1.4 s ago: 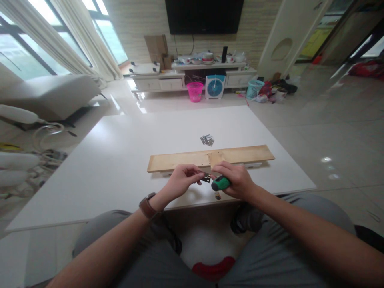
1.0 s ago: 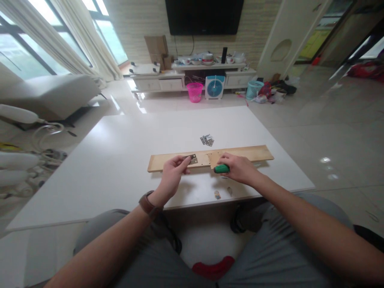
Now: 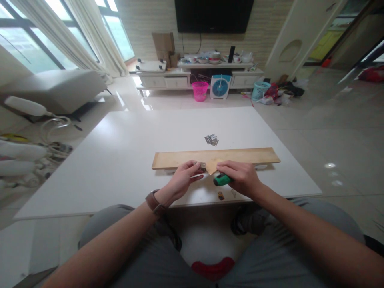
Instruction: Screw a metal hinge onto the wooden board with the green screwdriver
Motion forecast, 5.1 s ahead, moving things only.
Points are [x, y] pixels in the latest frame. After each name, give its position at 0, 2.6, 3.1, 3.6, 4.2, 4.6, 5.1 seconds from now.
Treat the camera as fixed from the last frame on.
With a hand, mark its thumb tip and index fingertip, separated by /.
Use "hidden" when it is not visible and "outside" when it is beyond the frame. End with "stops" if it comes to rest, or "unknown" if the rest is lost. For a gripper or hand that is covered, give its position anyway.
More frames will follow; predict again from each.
green screwdriver: [224, 180] [228, 178] [224, 189] [257, 162] [255, 159] stops
metal hinge: [202, 168] [206, 180] [209, 180] [212, 181] stops
small wooden piece: [212, 167] [215, 186] stops
left hand: [204, 162]/[200, 168] [209, 179]/[208, 177] [218, 185]/[216, 187] [217, 178]/[212, 181] stops
right hand: [223, 171]/[216, 171] [229, 179]/[226, 179] [224, 185]/[216, 184] [243, 152]/[244, 159] [254, 143]/[251, 152] [252, 142]/[250, 152] [248, 143]/[249, 151]

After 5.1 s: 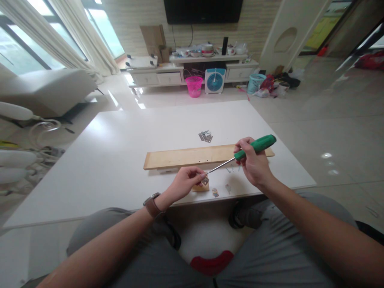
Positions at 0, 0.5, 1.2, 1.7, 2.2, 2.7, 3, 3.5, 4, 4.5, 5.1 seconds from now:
green screwdriver: [243, 154] [241, 151] [251, 144] [243, 147] [240, 150] [247, 144] [253, 136] [262, 109] [248, 127] [240, 125] [231, 129]
metal hinge: [205, 180] [204, 179] [202, 174] [202, 173] [203, 174] [201, 171] [199, 161] [202, 161] [206, 162] stops
metal screw: [206, 174] [205, 172] [210, 161] [206, 166] [206, 169] [204, 166] [212, 154] [213, 131] [214, 145] [208, 147] [204, 149]
left hand: [210, 175]/[205, 179] [209, 173]/[204, 178] [203, 170]/[202, 173] [206, 174]/[204, 171] [207, 173]/[203, 174] [200, 172]/[202, 168] [198, 167]/[202, 163] [202, 161]/[204, 165] [204, 166]/[208, 165] stops
right hand: [237, 139]/[239, 147] [246, 135]/[236, 144] [263, 127]/[257, 135] [250, 132]/[249, 138] [243, 137]/[242, 142] [257, 126]/[252, 136] [269, 115]/[260, 128] [280, 83]/[272, 101] [253, 112]/[253, 119] [243, 114]/[246, 117] [227, 124]/[233, 120]

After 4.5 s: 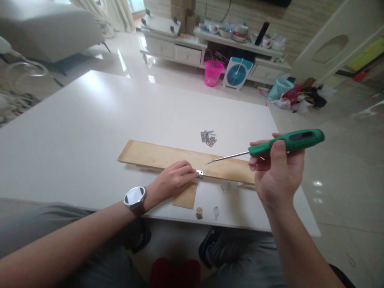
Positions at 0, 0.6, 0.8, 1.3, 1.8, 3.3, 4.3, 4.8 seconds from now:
green screwdriver: [264, 149] [250, 151] [246, 153] [243, 155] [236, 156] [216, 144] [209, 148] [208, 148]
metal screw: [208, 163] [202, 167] [200, 167] [199, 168] [198, 169] [192, 172] [188, 174] [187, 175]
right hand: [279, 136]/[276, 138] [249, 144]/[257, 139] [243, 149]/[253, 141] [238, 154]/[247, 142] [230, 157]/[239, 142] [225, 130]/[218, 113] [229, 135]/[222, 133] [219, 142]/[227, 125]

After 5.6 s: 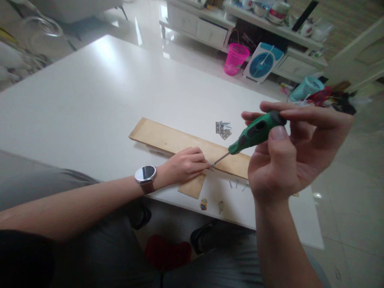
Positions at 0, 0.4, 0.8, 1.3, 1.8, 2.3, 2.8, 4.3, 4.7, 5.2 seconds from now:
green screwdriver: [247, 138] [245, 140] [246, 140] [243, 141] [245, 141] [245, 142] [246, 140] [240, 143] stops
right hand: [269, 131]/[285, 112] [270, 133]/[281, 115] [270, 137]/[285, 113] [251, 138]/[279, 116] [253, 133]/[276, 120] [256, 136]/[276, 121] [272, 132]/[275, 120] [245, 139]/[274, 120] [239, 145]/[280, 119] [241, 136]/[271, 117]

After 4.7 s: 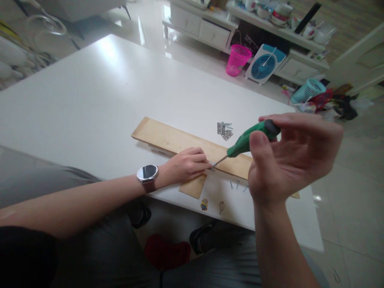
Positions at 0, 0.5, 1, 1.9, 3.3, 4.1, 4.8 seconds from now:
right hand: [243, 146]/[284, 121] [244, 137]/[275, 119] [246, 138]/[272, 122] [269, 146]/[279, 122] [266, 137]/[273, 120] [250, 135]/[265, 123] [266, 141]/[270, 119]

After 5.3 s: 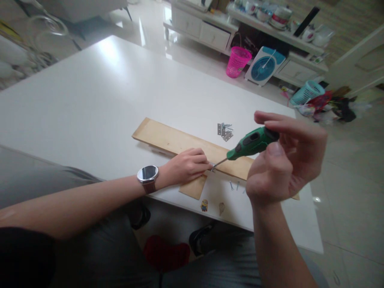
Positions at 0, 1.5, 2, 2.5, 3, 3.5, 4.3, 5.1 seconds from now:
right hand: [268, 146]/[266, 124] [265, 150]/[266, 123] [260, 147]/[259, 126] [259, 148]/[261, 120] [264, 146]/[265, 120] [254, 149]/[259, 125] [254, 144]/[255, 125] [247, 141]/[254, 118]

